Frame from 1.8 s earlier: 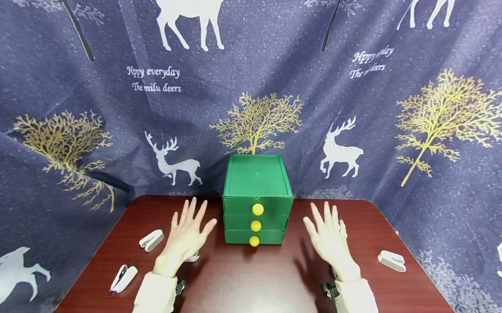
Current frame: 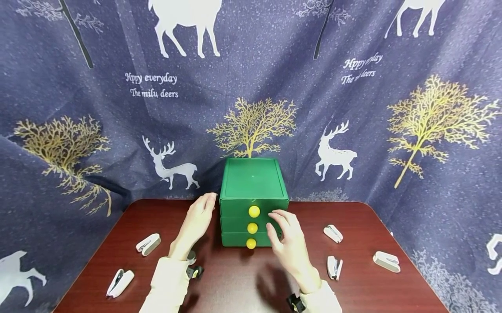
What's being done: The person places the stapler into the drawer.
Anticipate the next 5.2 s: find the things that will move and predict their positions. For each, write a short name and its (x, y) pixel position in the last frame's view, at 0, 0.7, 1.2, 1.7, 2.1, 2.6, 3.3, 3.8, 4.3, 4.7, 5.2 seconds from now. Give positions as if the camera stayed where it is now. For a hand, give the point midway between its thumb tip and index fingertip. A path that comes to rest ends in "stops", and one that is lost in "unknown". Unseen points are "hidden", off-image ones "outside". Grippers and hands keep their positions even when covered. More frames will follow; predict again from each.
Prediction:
green drawer with yellow knob: (254, 207) (254, 207) (254, 207) (253, 207) (253, 207) (253, 211) (254, 216) (254, 219) (255, 223) (255, 226) (255, 228)
left hand: (214, 196) (219, 183) (222, 183) stops
right hand: (268, 221) (257, 217) (252, 214) (251, 213) (251, 214) (250, 220) (250, 230) (250, 238) (251, 244) (251, 249) (263, 246)

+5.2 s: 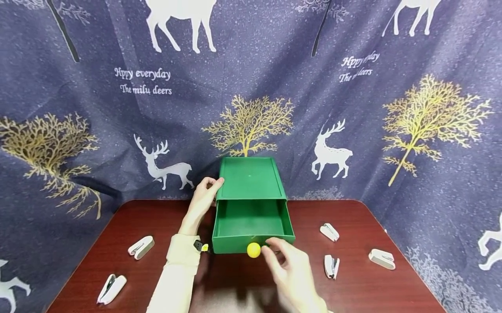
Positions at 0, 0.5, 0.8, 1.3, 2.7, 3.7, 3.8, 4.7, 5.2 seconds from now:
small white stapler: (331, 267) (331, 267) (331, 267) (331, 267) (333, 262) (327, 232) (325, 227) (294, 210) (266, 206)
right hand: (263, 248) (323, 230) (334, 249) (332, 260) (332, 265) (325, 233) (323, 228) (292, 213) (264, 209)

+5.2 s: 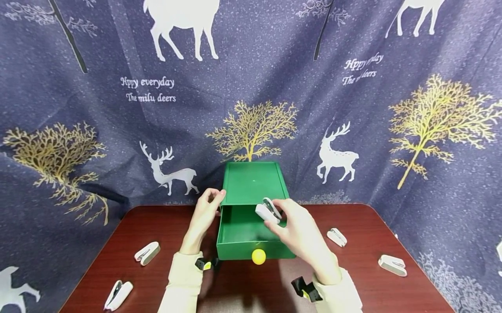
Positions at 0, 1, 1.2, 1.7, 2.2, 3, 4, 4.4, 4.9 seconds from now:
small white stapler: (269, 211) (242, 216) (240, 219) (239, 226) stops
right hand: (268, 214) (240, 221) (240, 225) (240, 231) (240, 231) (236, 221) (298, 220) (332, 222) (358, 224)

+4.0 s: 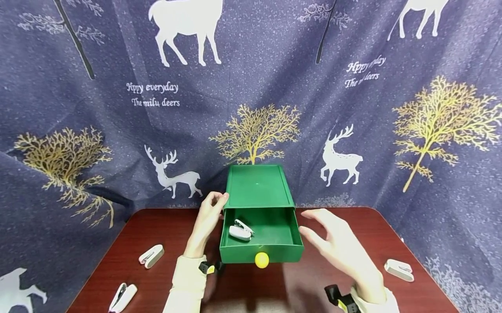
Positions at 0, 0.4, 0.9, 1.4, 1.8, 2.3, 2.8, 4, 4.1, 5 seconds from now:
white and grey stapler: (399, 270) (399, 270) (399, 270) (399, 270) (399, 270) (399, 270) (397, 269) (402, 252) (403, 249) (381, 232)
right hand: (301, 223) (336, 225) (362, 227) (379, 238) (388, 248) (395, 258) (397, 269) (400, 254) (401, 252) (372, 235)

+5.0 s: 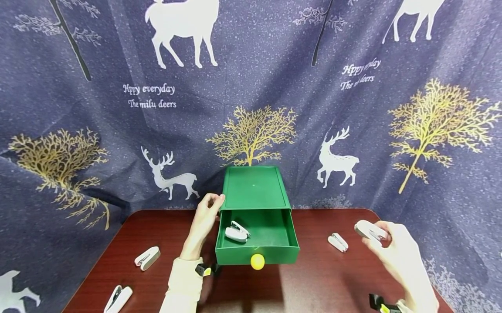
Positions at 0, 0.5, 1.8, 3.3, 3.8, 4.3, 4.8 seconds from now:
white and grey stapler: (371, 232) (339, 229) (273, 220) (256, 227) stops
right hand: (368, 236) (339, 233) (270, 222) (258, 232) (258, 233) (258, 225) (279, 213)

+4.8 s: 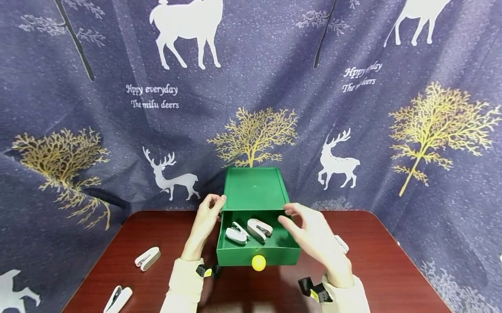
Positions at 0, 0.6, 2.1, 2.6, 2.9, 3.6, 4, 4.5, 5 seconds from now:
small white stapler: (342, 244) (342, 244) (342, 244) (339, 244) (338, 244) (338, 243) (340, 243) (341, 229) (333, 221)
right hand: (280, 214) (336, 215) (346, 246) (344, 250) (343, 251) (339, 248) (340, 248) (341, 232) (332, 224)

